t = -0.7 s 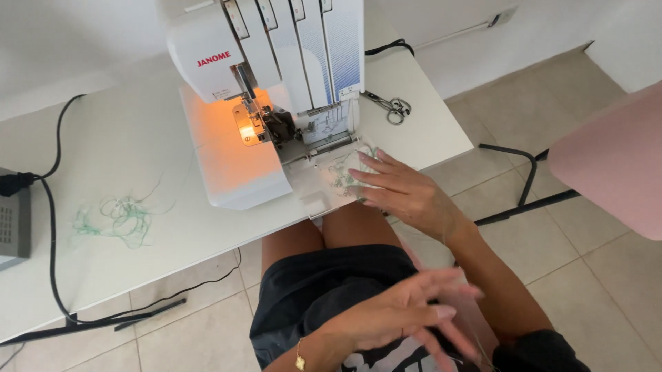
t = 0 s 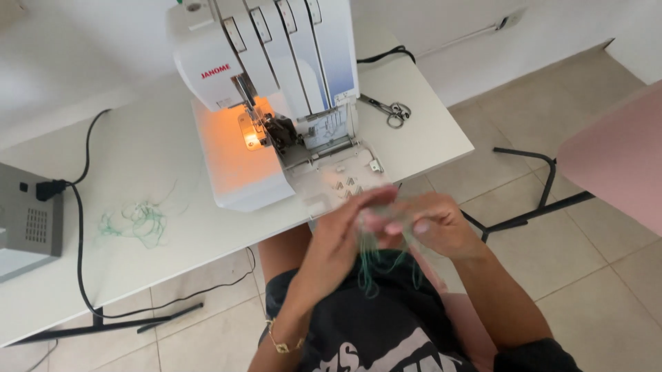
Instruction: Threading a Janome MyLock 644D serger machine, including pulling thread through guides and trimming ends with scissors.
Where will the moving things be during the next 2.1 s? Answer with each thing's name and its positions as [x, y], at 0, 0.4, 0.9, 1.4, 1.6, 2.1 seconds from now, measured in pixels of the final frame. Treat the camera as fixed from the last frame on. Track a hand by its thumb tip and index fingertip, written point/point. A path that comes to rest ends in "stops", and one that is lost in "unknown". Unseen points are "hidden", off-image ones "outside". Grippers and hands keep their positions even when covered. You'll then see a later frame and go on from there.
tangled bunch of green thread: [381, 253] [361, 258] [349, 222] [367, 213] [372, 216] [322, 233]
left hand: [363, 211]/[386, 191] [336, 213]/[352, 196] [336, 213]/[340, 214] [392, 221]/[386, 208] [380, 222]/[381, 219] [309, 217]/[321, 242]
right hand: [405, 229]/[385, 234] [386, 237]/[369, 246] [359, 214]/[354, 209] [373, 209]/[353, 195] [378, 218]/[366, 210] [375, 223]/[351, 216]

